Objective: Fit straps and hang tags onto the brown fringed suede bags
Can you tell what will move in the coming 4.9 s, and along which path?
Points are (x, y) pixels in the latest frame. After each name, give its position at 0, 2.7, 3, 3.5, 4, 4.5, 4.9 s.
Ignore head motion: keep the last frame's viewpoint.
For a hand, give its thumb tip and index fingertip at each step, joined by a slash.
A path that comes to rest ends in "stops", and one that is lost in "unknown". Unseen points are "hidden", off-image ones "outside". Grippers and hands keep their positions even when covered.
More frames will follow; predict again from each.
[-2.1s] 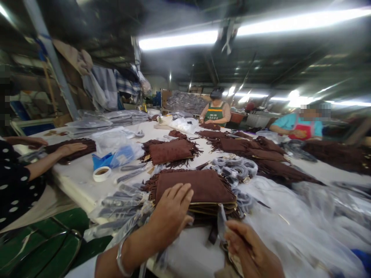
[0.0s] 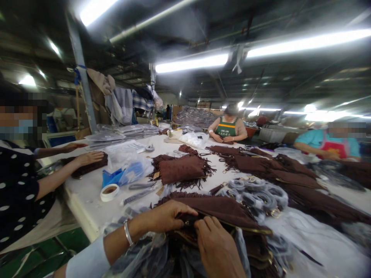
brown fringed suede bag: (212, 211) (225, 221) (227, 222) (218, 222) (220, 222) stops
coiled plastic-wrapped strap with metal clasps: hidden (256, 188) (190, 209) (187, 208) (182, 211) hidden hidden
left hand: (181, 226)/(202, 217) (247, 195)/(246, 191) (185, 218)/(190, 212) (195, 219)/(193, 216) (183, 218)/(190, 216) (185, 217)/(194, 219) (184, 216)/(193, 217)
right hand: (203, 230)/(196, 233) (200, 227)/(195, 237) (198, 230)/(196, 242) (199, 229)/(197, 243) (195, 228)/(196, 238) (201, 233)/(196, 242) (202, 230)/(195, 235)

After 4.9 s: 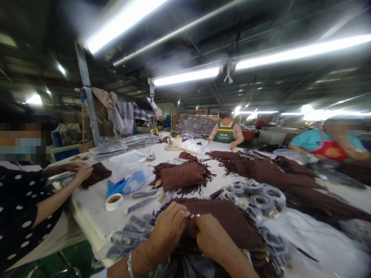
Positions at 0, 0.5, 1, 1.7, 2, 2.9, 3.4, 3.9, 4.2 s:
brown fringed suede bag: (217, 222) (216, 221) (216, 223) (212, 222) (213, 222) (208, 220) stops
left hand: (183, 218)/(191, 218) (191, 220)/(193, 224) (195, 223)/(196, 228) (195, 228)/(197, 230) (195, 231)/(197, 235) (196, 235)/(196, 239) (198, 237)/(197, 243) stops
right hand: (200, 230)/(194, 236) (195, 227)/(188, 229) (196, 233)/(198, 238) (200, 234)/(199, 234) (201, 232)/(201, 238) (197, 234)/(200, 240) (199, 235)/(204, 243) (199, 236)/(204, 242) (197, 234)/(203, 240)

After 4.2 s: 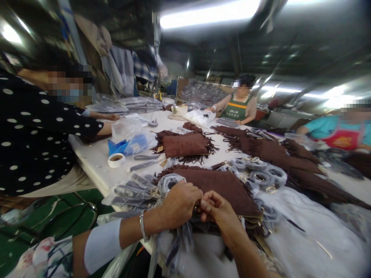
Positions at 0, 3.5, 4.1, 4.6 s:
brown fringed suede bag: (212, 190) (216, 181) (208, 187) (211, 187)
right hand: (202, 200)/(205, 204) (223, 194)/(227, 182) unknown

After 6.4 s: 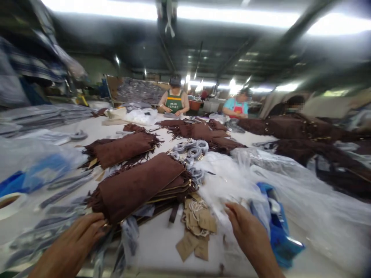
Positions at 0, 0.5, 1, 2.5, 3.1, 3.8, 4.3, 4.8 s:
brown paper hang tag with string: hidden (204, 217) (224, 201) hidden hidden hidden hidden hidden
left hand: (98, 235)/(106, 226) (187, 235)/(196, 227) (201, 236)/(206, 229) (135, 261)/(142, 260) (103, 247)/(111, 242) (93, 244)/(101, 238) (93, 250)/(99, 241) unknown
right hand: (228, 211)/(225, 208) (215, 225)/(206, 220) (230, 202)/(226, 199) unknown

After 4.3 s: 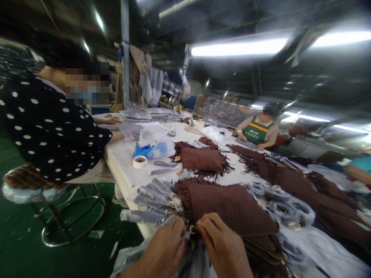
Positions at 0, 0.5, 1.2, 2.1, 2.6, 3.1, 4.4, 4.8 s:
brown paper hang tag with string: hidden hidden hidden hidden (200, 254) (188, 256) (177, 243) (157, 221)
right hand: (202, 226)/(197, 230) (202, 229)/(195, 233) (203, 230)/(195, 233) (200, 224)/(194, 230) (207, 225)/(202, 228) (188, 266)/(196, 249) (197, 245)/(188, 238) (217, 242)/(213, 228)

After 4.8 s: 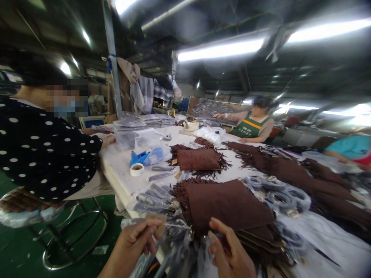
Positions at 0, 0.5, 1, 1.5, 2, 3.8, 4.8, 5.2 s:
brown fringed suede bag: (226, 205) (224, 202) (210, 175) (202, 157) (198, 154) (208, 158) stops
brown paper hang tag with string: (158, 226) (174, 207) (163, 190) (178, 176) (179, 164) stops
left hand: (156, 227)/(160, 225) (175, 227)/(180, 206) (199, 167)/(207, 170) (189, 164)/(196, 159) (203, 167)/(210, 159) outside/(242, 276) outside outside/(314, 277)
right hand: (215, 238)/(212, 225) (236, 226)/(221, 210) (237, 182)/(223, 170) (210, 176)/(205, 170) (238, 191)/(232, 185) outside outside outside

